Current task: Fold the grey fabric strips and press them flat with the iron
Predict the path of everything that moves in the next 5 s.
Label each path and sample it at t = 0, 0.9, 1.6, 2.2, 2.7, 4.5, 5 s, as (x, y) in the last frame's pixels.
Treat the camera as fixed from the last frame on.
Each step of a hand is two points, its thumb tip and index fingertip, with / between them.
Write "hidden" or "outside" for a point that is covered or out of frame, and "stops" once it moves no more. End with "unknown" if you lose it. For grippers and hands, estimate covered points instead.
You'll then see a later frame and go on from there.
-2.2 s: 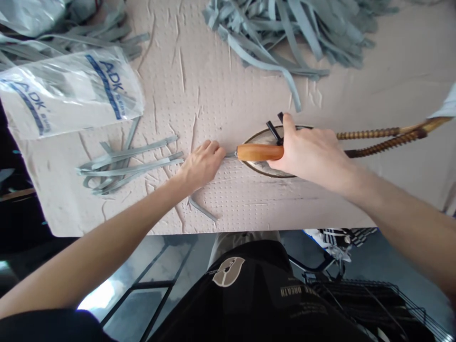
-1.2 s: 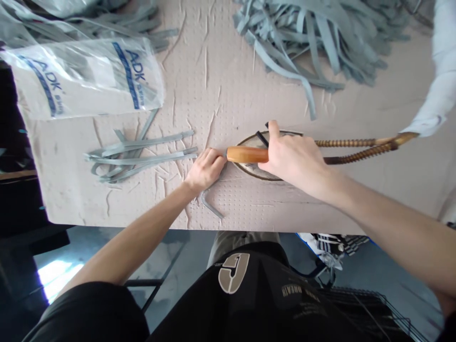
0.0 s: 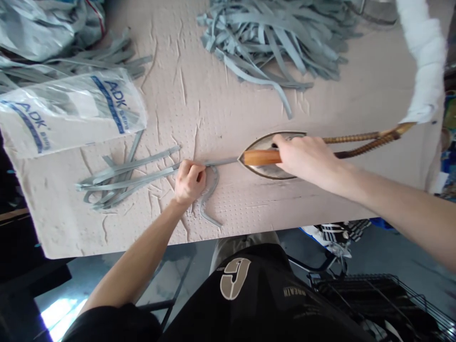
steam iron with wooden handle: (273, 156) (348, 138) (315, 154) (276, 157) (244, 162) (371, 122) (373, 120)
grey fabric strip: (212, 165) (239, 157) (227, 159) (214, 164) (207, 172) stops
left hand: (201, 170)/(204, 172) (241, 174)/(251, 157) (262, 178)/(273, 155) (223, 181)/(228, 164) (200, 165)/(205, 164) (190, 174)/(192, 170) (192, 175)/(193, 170)
right hand: (277, 157)/(278, 145) (358, 136)/(364, 123) (328, 157)/(342, 125) (278, 159)/(284, 125) (244, 163)/(250, 123) (375, 122)/(377, 115) (384, 117)/(389, 109)

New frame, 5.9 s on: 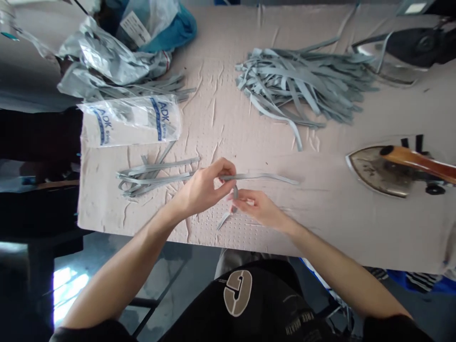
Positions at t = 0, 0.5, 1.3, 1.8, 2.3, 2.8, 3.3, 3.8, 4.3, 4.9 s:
steam iron with wooden handle: (388, 168) (388, 168) (388, 168) (388, 168) (388, 168) (372, 176) (340, 187) (328, 184) (320, 182) (293, 181)
grey fabric strip: (239, 178) (246, 159) (237, 182) (237, 181) (237, 182) (236, 183) (235, 182) (233, 182) (231, 183) (230, 163)
left hand: (230, 179)/(232, 174) (223, 156)/(223, 152) (300, 179)/(298, 179) (300, 176)/(296, 176) (301, 177)/(297, 176) (302, 178)/(297, 176) (299, 177)/(297, 176) (285, 177)/(285, 177) (275, 177)/(275, 178) (246, 179)/(245, 180)
right hand: (234, 201)/(230, 201) (321, 170)/(313, 181) (299, 201)/(298, 184) (300, 199)/(302, 180) (324, 192)/(322, 175) (371, 179)/(407, 148) (337, 193)/(364, 162) (324, 191)/(348, 160) (315, 188)/(337, 159) (287, 188)/(306, 155)

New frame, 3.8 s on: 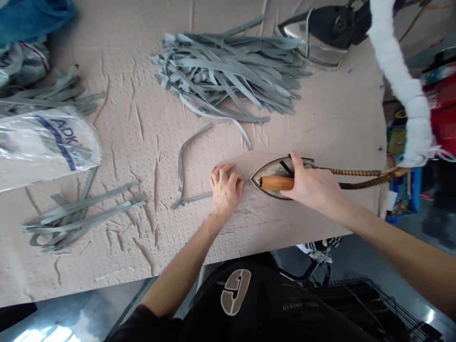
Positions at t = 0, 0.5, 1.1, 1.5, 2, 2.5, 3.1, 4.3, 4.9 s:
steam iron with wooden handle: (281, 179) (274, 179) (248, 184) (221, 190) (209, 193) (214, 192) (220, 192) (202, 197) (240, 185)
grey fabric strip: (185, 200) (183, 202) (179, 178) (170, 183) (177, 190) (176, 192) (174, 184) (171, 181) (171, 198)
left hand: (241, 180)/(241, 180) (232, 182)/(232, 183) (201, 192)/(200, 193) (185, 198)/(186, 198) (178, 202)/(181, 200) (169, 206)/(180, 204) (182, 199)/(187, 200) (174, 205)/(178, 195) (168, 203)/(172, 198)
right hand: (278, 187)/(295, 152) (269, 187)/(284, 153) (242, 194)/(255, 155) (215, 199)/(225, 160) (205, 202)/(210, 156) (209, 203)/(217, 160) (219, 200)/(219, 162) (200, 196)/(202, 187) (244, 184)/(243, 177)

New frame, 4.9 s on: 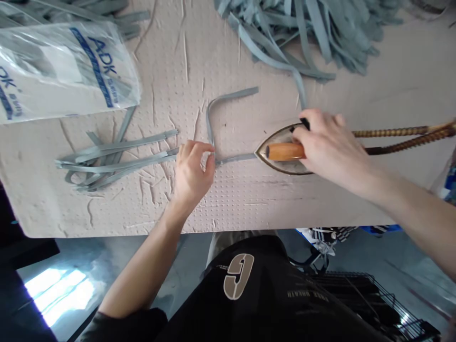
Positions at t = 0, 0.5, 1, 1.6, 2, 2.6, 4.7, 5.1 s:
steam iron with wooden handle: (289, 150) (295, 152) (261, 154) (245, 154) (264, 153) (343, 146) (395, 105) (395, 105)
grey fabric strip: (214, 152) (208, 137) (183, 134) (182, 142) (191, 145) (217, 157) hidden hidden
grey fabric strip: hidden hidden hidden hidden hidden hidden (130, 156) (106, 171)
left hand: (210, 157)/(214, 152) (241, 153)/(237, 148) (216, 155)/(214, 153) (206, 156)/(210, 160) (202, 158)/(205, 161) (203, 158)/(203, 160) (107, 157)/(109, 148) (76, 156)/(88, 159)
right hand: (300, 146)/(295, 141) (309, 148)/(301, 142) (269, 148)/(267, 144) (250, 151)/(244, 137) (273, 147)/(263, 141) (356, 146)/(352, 136) unknown

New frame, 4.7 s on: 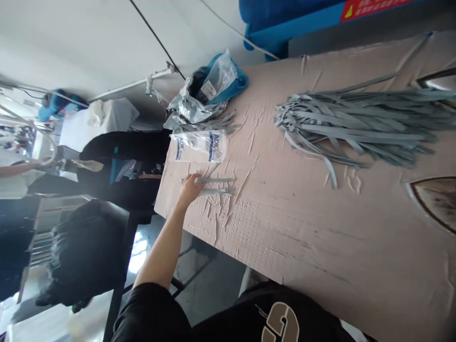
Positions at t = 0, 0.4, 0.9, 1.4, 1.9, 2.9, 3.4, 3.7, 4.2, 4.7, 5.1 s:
steam iron with wooden handle: (436, 201) (436, 201) (436, 201) (436, 201) (436, 201) (436, 201) (436, 201) (436, 201) (436, 201) (436, 201) outside
grey fabric strip: (208, 186) (197, 193) (221, 243) (224, 232) (287, 222) (303, 180) (260, 205) (278, 209) (257, 202) stops
grey fabric strip: hidden (191, 189) (230, 238) (207, 219) (187, 193) stops
left hand: (199, 185)/(201, 180) (190, 183)/(193, 185) (208, 242)/(206, 244) (190, 222)/(190, 226) (181, 187)/(178, 186) (281, 171)/(278, 173) (242, 199)/(243, 199) (273, 203)/(275, 199) (315, 220)/(314, 220) (318, 220)/(314, 218) (319, 221)/(314, 217)

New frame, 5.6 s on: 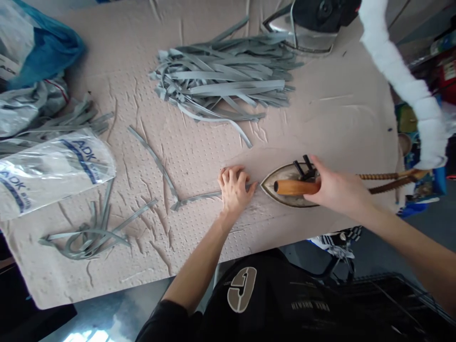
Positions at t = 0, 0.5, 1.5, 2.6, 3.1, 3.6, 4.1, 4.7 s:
steam iron with wooden handle: (292, 184) (280, 186) (269, 185) (227, 191) (210, 194) (219, 191) (321, 154) (323, 151)
grey fabric strip: (185, 199) (182, 201) (176, 202) (168, 184) (173, 191) (173, 204) (179, 201) (190, 209)
left hand: (255, 182)/(249, 180) (243, 184)/(242, 183) (231, 187)/(229, 186) (185, 196)/(185, 198) (175, 203)/(173, 198) (159, 208)/(160, 204) (168, 208)/(168, 205) (185, 215)/(182, 216)
right hand: (304, 190)/(314, 155) (285, 193)/(292, 160) (275, 193)/(282, 157) (226, 197)/(228, 164) (207, 200)/(205, 164) (223, 196)/(215, 163) (321, 151)/(328, 134) (257, 182)/(259, 185)

